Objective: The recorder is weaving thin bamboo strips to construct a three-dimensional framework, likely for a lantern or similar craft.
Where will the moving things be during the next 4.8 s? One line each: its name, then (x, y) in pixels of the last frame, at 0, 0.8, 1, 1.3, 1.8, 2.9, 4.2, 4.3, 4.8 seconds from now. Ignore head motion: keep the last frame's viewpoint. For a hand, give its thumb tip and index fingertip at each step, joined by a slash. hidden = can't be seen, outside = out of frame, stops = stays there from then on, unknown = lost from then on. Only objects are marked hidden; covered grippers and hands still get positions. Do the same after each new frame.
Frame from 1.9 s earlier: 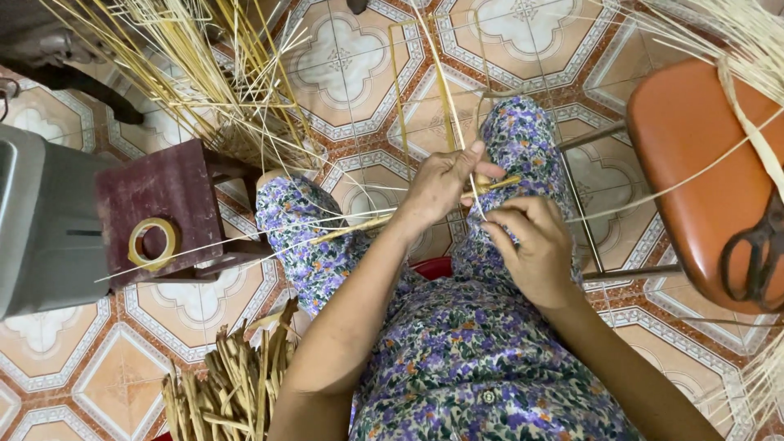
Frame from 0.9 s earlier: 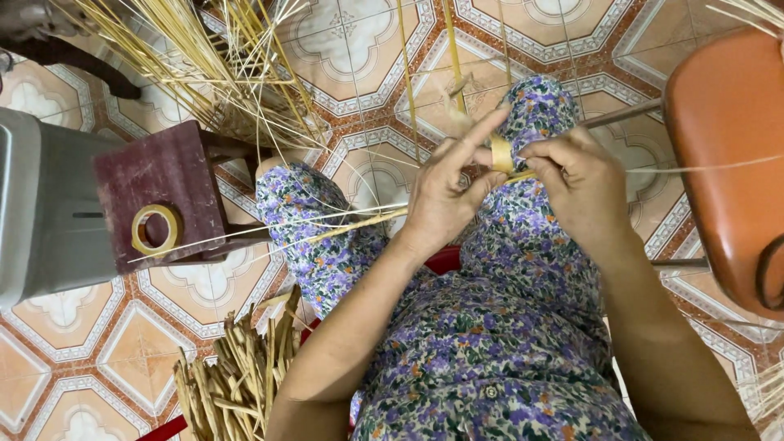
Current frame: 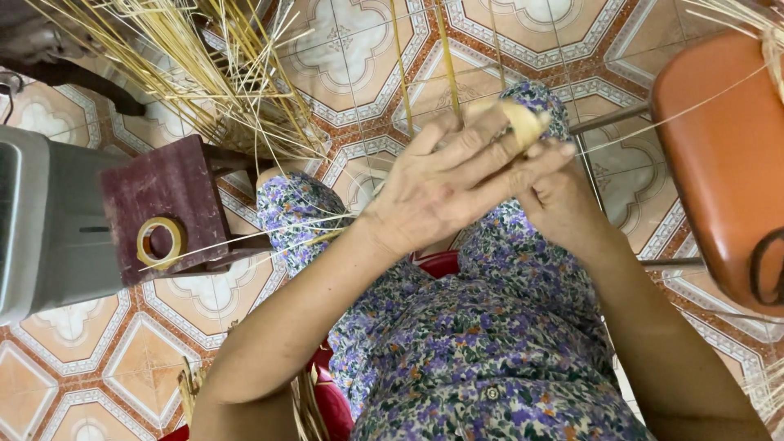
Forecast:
yellow rectangular frame with thin bamboo spokes: (423, 206) (407, 209) (404, 210) (405, 211) (413, 207) (407, 207) (403, 223) (406, 216) (414, 208)
flat dried fibre binding strip: (519, 120) (536, 101) (519, 94) (512, 96) (492, 186) (522, 112) (565, 166) (551, 141) (542, 70)
thin pale bamboo strip: (662, 123) (658, 116) (651, 121) (661, 131) (637, 128) (626, 121) (436, 74) (387, 131) (437, 311)
left hand: (508, 168)/(565, 148) (473, 172)/(475, 147) (479, 200)/(472, 178) (487, 194)/(482, 182) (491, 190)/(489, 188) (495, 183)/(493, 177) (507, 175)/(498, 170) (515, 190)/(498, 176) (521, 182)/(515, 176)
right hand: (508, 177)/(502, 169) (491, 183)/(491, 173) (496, 171)/(493, 162) (516, 155)/(516, 150) (500, 208)/(495, 194) (732, 79)/(703, 85) (592, 164)/(563, 172) (594, 133)/(573, 143) (569, 30)/(547, 47)

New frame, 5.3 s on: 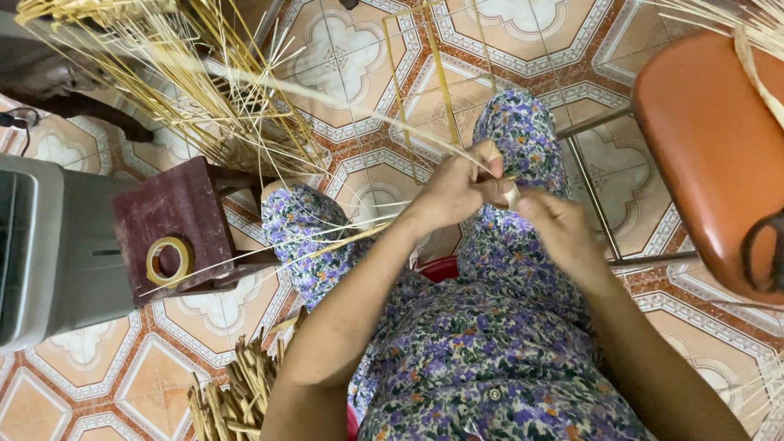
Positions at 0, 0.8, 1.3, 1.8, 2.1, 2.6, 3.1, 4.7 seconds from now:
yellow rectangular frame with thin bamboo spokes: (394, 223) (402, 211) (405, 214) (405, 212) (411, 213) (407, 213) (404, 215) (398, 209)
flat dried fibre binding strip: (511, 192) (525, 208) (523, 186) (498, 208) (578, 224) (542, 171) (516, 204) (642, 175)
thin pale bamboo strip: (368, 113) (524, 99) (560, 112) (565, 108) (563, 110) (570, 106) (572, 106) (590, 103)
left hand: (505, 186)/(495, 179) (500, 184)/(500, 168) (508, 187)/(493, 194) (506, 181)/(494, 185) (504, 180)/(494, 171) (487, 189)/(492, 175) (491, 184)/(489, 174) (502, 189)/(503, 167)
right hand: (531, 191)/(515, 194) (487, 132)/(486, 145) (494, 217)/(490, 208) (497, 224)/(482, 240) (626, 237)/(603, 226) (542, 170)/(537, 170) (513, 173)/(507, 169) (685, 172)/(669, 201)

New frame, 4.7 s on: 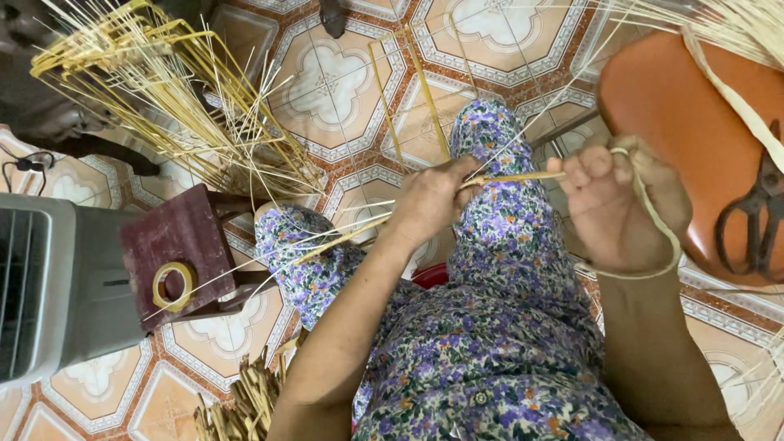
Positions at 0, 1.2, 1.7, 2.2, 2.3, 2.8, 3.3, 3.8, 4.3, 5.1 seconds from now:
yellow rectangular frame with thin bamboo spokes: (386, 219) hidden hidden (357, 211) (337, 214) (379, 223) (381, 222) (370, 229) stops
flat dried fibre binding strip: (600, 165) hidden hidden hidden (457, 108) (533, 124) (522, 129) (391, 79) (497, 145) (363, 201)
thin pale bamboo strip: (551, 104) hidden hidden hidden hidden hidden hidden (414, 134) (414, 134) hidden
black scissors: (757, 208) hidden hidden hidden (559, 165) (541, 214) (535, 213) (744, 179) (679, 236) (679, 236)

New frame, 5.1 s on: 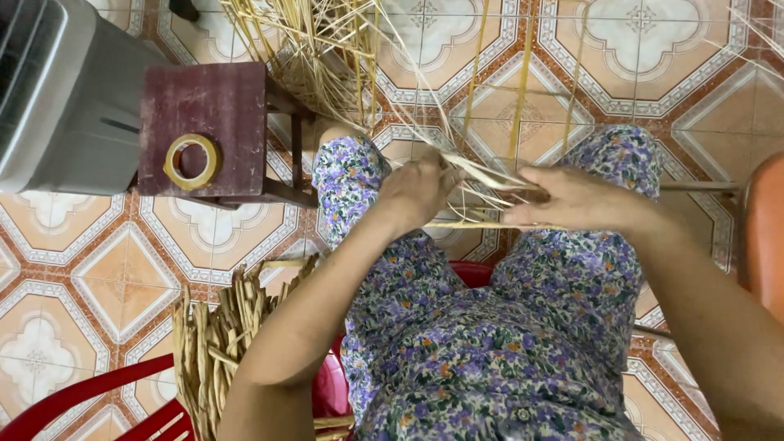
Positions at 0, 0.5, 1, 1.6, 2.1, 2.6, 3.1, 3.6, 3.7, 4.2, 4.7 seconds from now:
yellow rectangular frame with thin bamboo spokes: (490, 208) (509, 207) (499, 236) (540, 142) (550, 153) (550, 160) (528, 186) (534, 179) (530, 173) stops
flat dried fibre binding strip: (478, 172) (530, 161) (493, 208) (525, 166) (488, 180) (501, 191) (653, 216) (523, 220) (510, 232) (512, 201) (501, 153)
left hand: (467, 168)/(438, 163) (498, 195)/(486, 172) (498, 237)/(503, 250) (509, 185)/(505, 162) (475, 226)/(463, 172) (475, 209)/(478, 186) (477, 196)/(483, 188) (520, 194)/(493, 201) (516, 194)/(489, 200) (507, 188)/(486, 179) (511, 199)/(510, 162)
right hand: (504, 223)/(509, 193) (524, 198)/(525, 170) (489, 224)/(490, 241) (510, 148)/(512, 166) (491, 158)/(484, 169) (501, 168)/(495, 179) (713, 254)/(677, 259) (537, 260)/(543, 259) (517, 248)/(532, 255) (514, 192)/(508, 194) (515, 193)/(507, 197)

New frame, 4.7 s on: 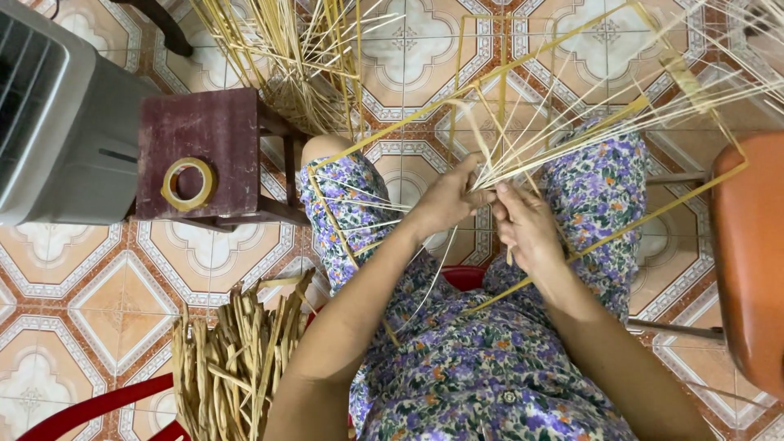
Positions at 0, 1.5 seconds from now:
flat dried fibre binding strip: (484, 153) (501, 157)
right hand: (500, 192)/(493, 196) (483, 136)/(485, 132)

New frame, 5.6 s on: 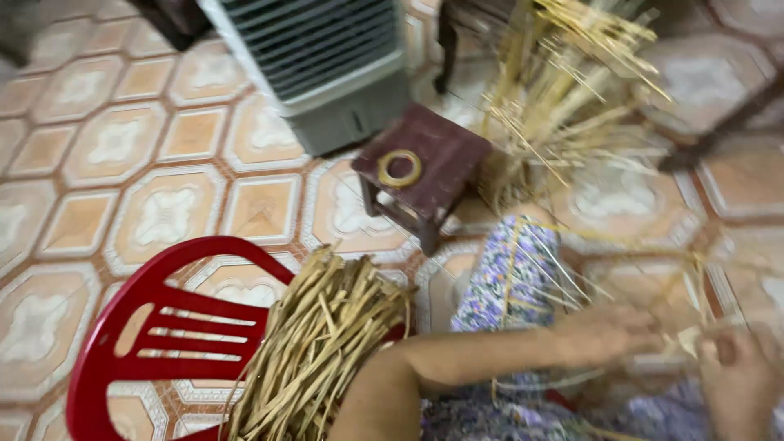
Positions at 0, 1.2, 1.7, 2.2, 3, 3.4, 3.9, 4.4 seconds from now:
yellow rectangular frame with thin bamboo spokes: (680, 318) (775, 338) (720, 209) (610, 101) (583, 114) stops
flat dried fibre binding strip: (690, 337) outside (706, 207) hidden hidden hidden hidden hidden
left hand: (637, 362)/(661, 352) (561, 278)/(556, 231) (558, 249)/(543, 227) (539, 152)/(511, 146) (615, 137)/(602, 128) (627, 160)/(624, 159) (628, 167)/(626, 166) (628, 178)/(626, 180)

